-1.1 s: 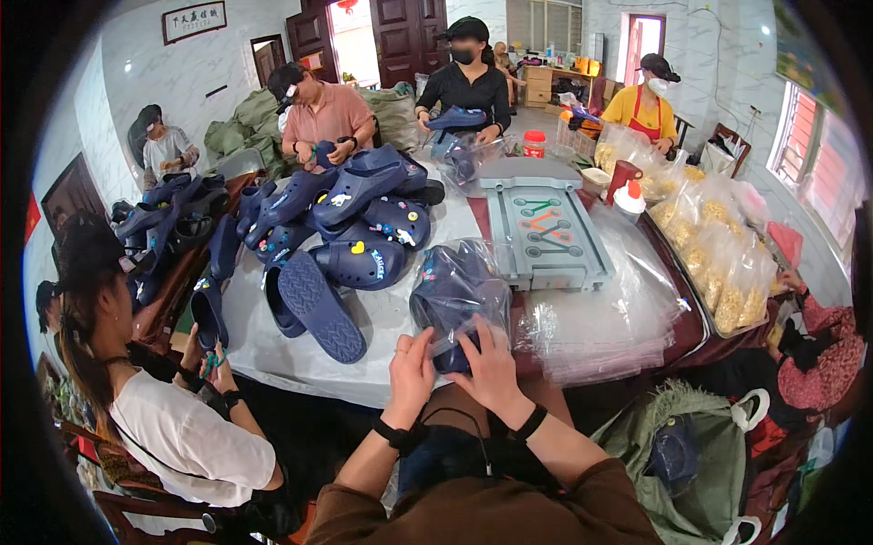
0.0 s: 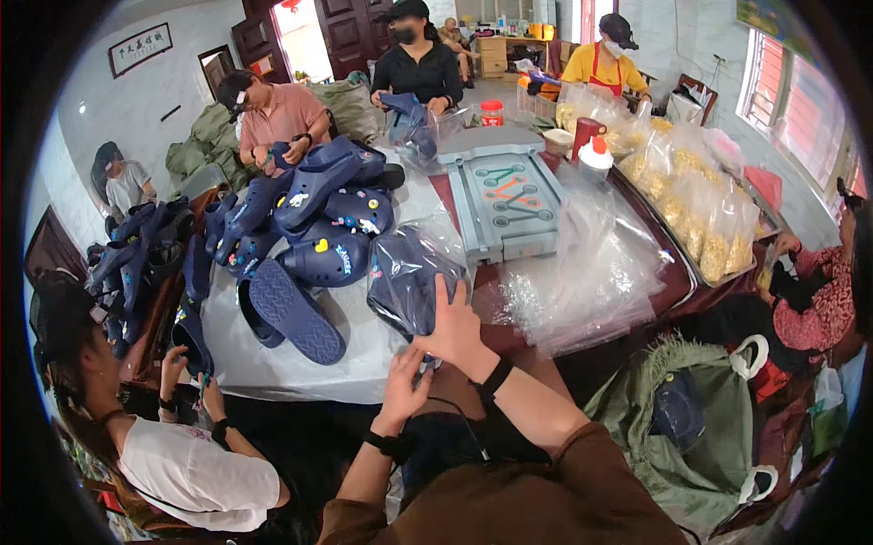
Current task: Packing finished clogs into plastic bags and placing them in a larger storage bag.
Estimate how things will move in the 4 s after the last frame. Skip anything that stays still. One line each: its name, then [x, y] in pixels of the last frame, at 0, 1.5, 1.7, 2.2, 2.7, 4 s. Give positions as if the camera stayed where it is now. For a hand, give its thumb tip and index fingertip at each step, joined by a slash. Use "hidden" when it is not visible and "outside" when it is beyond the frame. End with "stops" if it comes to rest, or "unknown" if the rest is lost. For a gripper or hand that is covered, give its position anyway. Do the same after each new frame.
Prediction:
navy clogs in clear plastic bag: [415, 285] [717, 474] [701, 491] [636, 487] [647, 473] hidden
large green woven sack: [678, 436] [694, 424] [693, 424] [715, 414] [709, 409] [708, 432]
left hand: [428, 372]/[424, 347] [611, 454]/[647, 445] [593, 467]/[628, 456] [602, 485]/[613, 490] [612, 476]/[620, 478] [538, 408]/[553, 386]
right hand: [418, 336]/[444, 271] [748, 488]/[739, 487] [731, 499]/[719, 502] [633, 468]/[628, 479] [651, 459]/[666, 446] [530, 264]/[518, 249]

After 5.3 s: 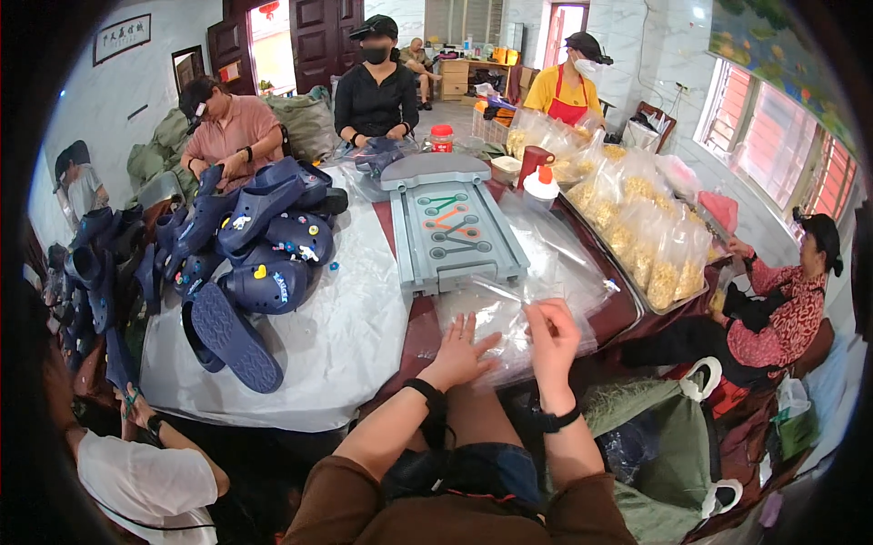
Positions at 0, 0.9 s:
empty clear plastic bag: [510, 322] [360, 337]
left hand: [496, 364]/[499, 333] [381, 404]/[364, 365]
right hand: [527, 311]/[526, 315] [391, 404]/[399, 381]

